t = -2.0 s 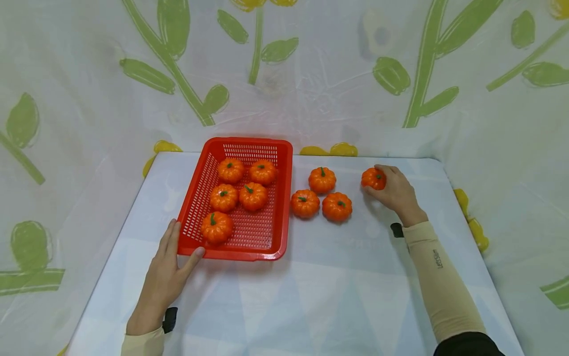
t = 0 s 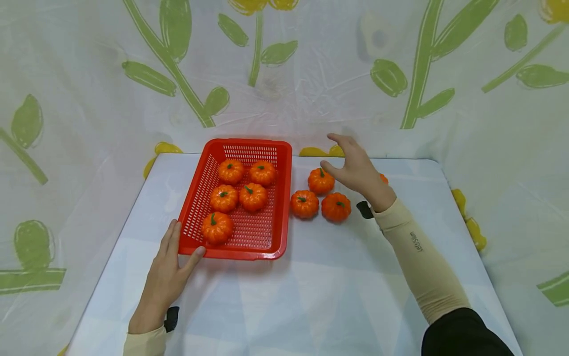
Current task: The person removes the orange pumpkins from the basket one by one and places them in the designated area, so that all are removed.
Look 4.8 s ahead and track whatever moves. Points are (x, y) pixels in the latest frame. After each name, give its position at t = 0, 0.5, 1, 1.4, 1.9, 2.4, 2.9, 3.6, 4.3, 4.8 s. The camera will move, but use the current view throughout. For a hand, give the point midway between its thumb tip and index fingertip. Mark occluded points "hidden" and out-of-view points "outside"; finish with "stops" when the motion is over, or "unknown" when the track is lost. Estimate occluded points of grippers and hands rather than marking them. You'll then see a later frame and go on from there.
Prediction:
small orange pumpkin: (253, 197) (253, 197) (253, 197) (253, 197) (251, 197) (251, 196) (251, 197) (247, 191) (245, 180) (256, 179)
right hand: (323, 150) (269, 170) (250, 180) (241, 183) (241, 192) (245, 198) (244, 201) (238, 192) (238, 180) (248, 179)

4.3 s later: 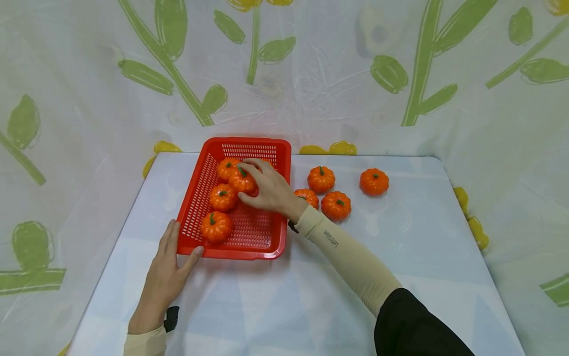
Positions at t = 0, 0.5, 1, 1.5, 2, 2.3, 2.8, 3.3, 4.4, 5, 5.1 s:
small orange pumpkin: (243, 179) (254, 179) (287, 175) (324, 184) (365, 194) (375, 203) (373, 209) stops
right hand: (236, 180) (246, 179) (279, 175) (320, 184) (361, 195) (371, 202) (372, 209) (371, 210) (375, 189) (338, 172) (330, 169)

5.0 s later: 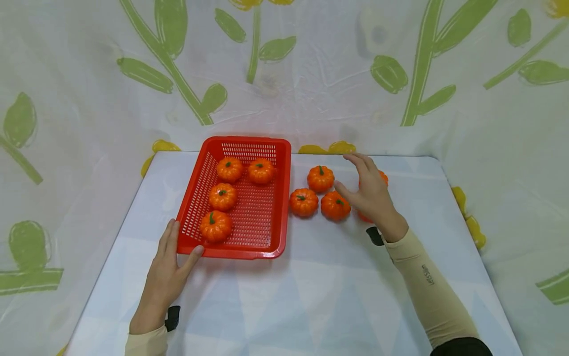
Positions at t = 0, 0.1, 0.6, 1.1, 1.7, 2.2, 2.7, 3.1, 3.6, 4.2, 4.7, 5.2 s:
small orange pumpkin: (261, 171) (261, 171) (261, 171) (261, 171) (259, 172) (257, 171) (255, 172) (253, 170) (249, 167) (256, 150) (282, 148) (328, 152)
right hand: (338, 171) (330, 168) (286, 161) (258, 155) (248, 163) (249, 171) (249, 173) (246, 172) (242, 166) (250, 149) (277, 146) (324, 153)

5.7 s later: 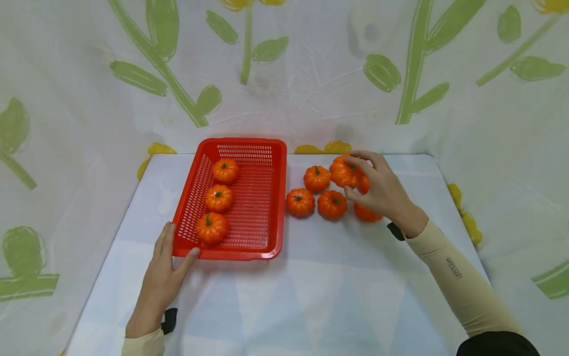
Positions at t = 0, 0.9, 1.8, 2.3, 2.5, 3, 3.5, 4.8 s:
small orange pumpkin: (347, 172) (374, 206) (375, 235) stops
right hand: (345, 174) (373, 211) (374, 238) (371, 241) (369, 241) (369, 241) (367, 225) (256, 179)

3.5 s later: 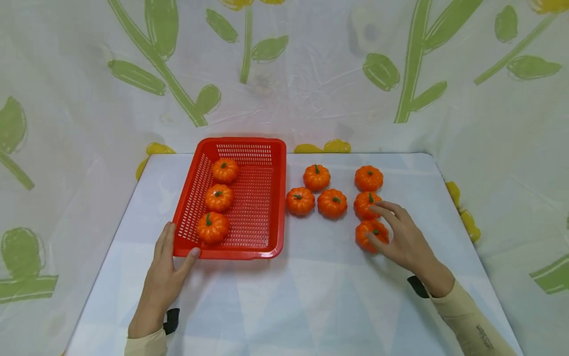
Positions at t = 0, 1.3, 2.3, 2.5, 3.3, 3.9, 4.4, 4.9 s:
right hand: (368, 224) (257, 178) (214, 146) (220, 142) (223, 162) (222, 165) (221, 167) (218, 169)

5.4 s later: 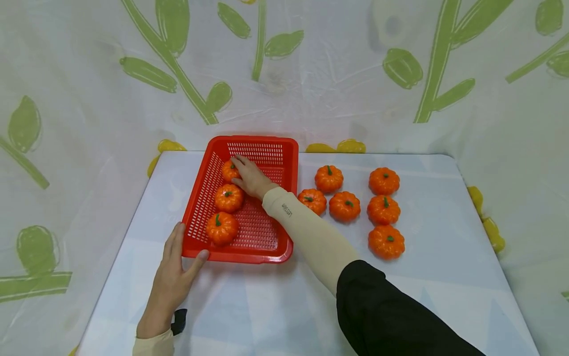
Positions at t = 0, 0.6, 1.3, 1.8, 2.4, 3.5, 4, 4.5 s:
small orange pumpkin: (234, 171) (235, 169) (232, 166) (225, 169) (227, 164) (269, 146) (304, 144) (337, 143)
right hand: (228, 168) (228, 167) (225, 165) (219, 167) (221, 162) (264, 144) (299, 142) (334, 140)

